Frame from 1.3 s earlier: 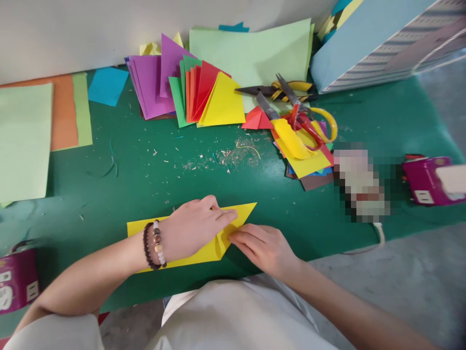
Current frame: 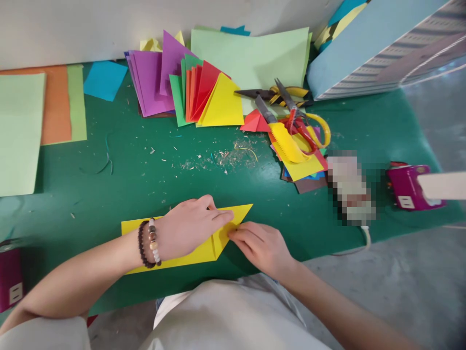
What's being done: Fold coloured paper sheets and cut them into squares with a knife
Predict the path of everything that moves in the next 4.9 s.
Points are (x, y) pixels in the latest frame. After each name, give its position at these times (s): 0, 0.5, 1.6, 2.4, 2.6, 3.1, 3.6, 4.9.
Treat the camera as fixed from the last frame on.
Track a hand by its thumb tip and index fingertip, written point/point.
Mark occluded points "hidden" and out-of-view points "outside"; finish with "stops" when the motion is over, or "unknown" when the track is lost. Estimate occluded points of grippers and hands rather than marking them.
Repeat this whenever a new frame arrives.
folded yellow paper strip: (188, 241) (188, 241) (188, 241) (186, 235) (186, 235) (190, 240) (190, 247) (190, 181)
left hand: (199, 222)/(229, 220) (200, 224)/(231, 217) (197, 223)/(230, 220) (192, 249)/(193, 240) (206, 265)/(202, 259) (207, 263)/(207, 266) (206, 285)/(201, 299) (197, 205)/(211, 202)
right hand: (235, 235)/(231, 238) (218, 263)/(216, 269) (227, 252)/(224, 256) (249, 236)/(244, 218) (245, 238)/(240, 226) (240, 249)/(230, 224) (234, 253)/(221, 227) (237, 186)/(231, 194)

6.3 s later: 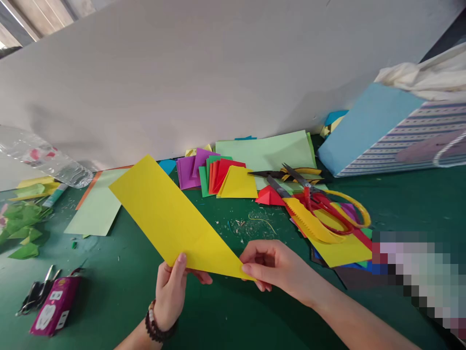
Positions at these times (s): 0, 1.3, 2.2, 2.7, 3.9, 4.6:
folded yellow paper strip: (176, 224) (184, 225) (183, 222) (180, 224) (218, 244) (225, 256)
left hand: (185, 254)/(201, 259) (188, 254)/(204, 257) (190, 255)/(204, 268) (194, 257)/(207, 275) (209, 267)/(220, 261) (201, 268)/(200, 231)
right hand: (237, 267)/(244, 271) (246, 267)/(250, 274) (246, 268)/(248, 276) (253, 264)/(257, 269) (251, 268)/(233, 268) (261, 284)/(243, 291)

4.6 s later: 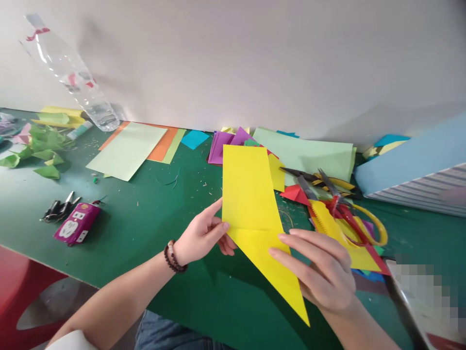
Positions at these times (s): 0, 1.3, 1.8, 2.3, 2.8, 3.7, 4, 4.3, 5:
folded yellow paper strip: (256, 220) (245, 221) (247, 218) (245, 217) stops
left hand: (233, 222)/(229, 196) (243, 253)/(240, 248) (243, 250)/(250, 241) (243, 251)/(251, 249) (243, 252)/(249, 248) (241, 252)/(251, 243) (238, 251)/(250, 241) (237, 248)/(251, 240) (238, 251)/(253, 232)
right hand: (286, 250)/(269, 250) (269, 257)/(263, 253) (266, 245)/(266, 218) (263, 243)/(271, 212) (264, 243)/(271, 212) (265, 242)/(272, 212) (264, 242)/(262, 225) (265, 234)/(250, 223) (264, 231)/(251, 222)

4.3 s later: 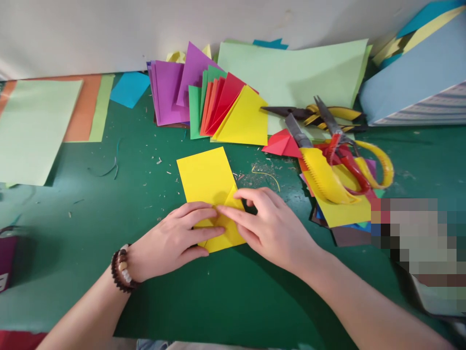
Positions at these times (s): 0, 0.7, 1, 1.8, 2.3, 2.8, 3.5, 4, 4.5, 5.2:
left hand: (208, 247)/(224, 231) (210, 249)/(225, 222) (206, 246)/(225, 223) (213, 234)/(225, 220) (216, 234)/(228, 211) stops
right hand: (241, 218)/(221, 209) (240, 215)/(222, 206) (239, 215)/(223, 206) (238, 216)/(221, 204) (238, 213)/(223, 201) (238, 210)/(227, 202) (243, 203)/(230, 192) (246, 203)/(231, 192) stops

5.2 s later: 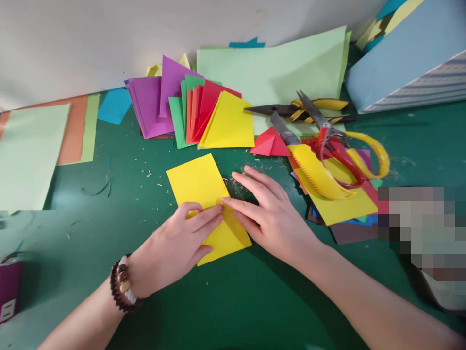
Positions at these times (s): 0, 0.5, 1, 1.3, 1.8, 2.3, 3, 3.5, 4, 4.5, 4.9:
right hand: (240, 209)/(223, 201) (239, 207)/(227, 195) (253, 195)/(244, 189) (245, 222)/(242, 222) (235, 239)/(236, 246) (224, 254)/(226, 261) (195, 270)/(202, 276) (205, 263)/(209, 274) (230, 252)/(231, 265) (250, 248)/(249, 261) (256, 247)/(256, 260)

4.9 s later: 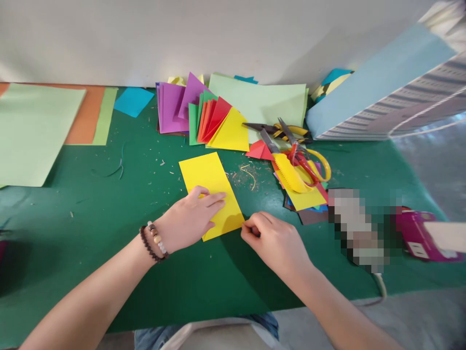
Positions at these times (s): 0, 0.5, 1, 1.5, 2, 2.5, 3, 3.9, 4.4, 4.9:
left hand: (213, 223)/(224, 206) (214, 224)/(224, 206) (214, 225)/(224, 207) (214, 225)/(224, 206) (215, 224)/(224, 206) (215, 224)/(224, 208) (215, 223)/(225, 208) (215, 225)/(226, 206) (214, 224)/(225, 207) (220, 225)/(237, 193)
right hand: (251, 225)/(252, 234) (249, 219)/(246, 222) (250, 223)/(248, 227) (234, 212)/(230, 196) (236, 219)/(234, 222) (221, 234)/(220, 242) (210, 242)/(211, 250) (240, 227)/(235, 233) (213, 243)/(212, 254) (273, 167)/(256, 165)

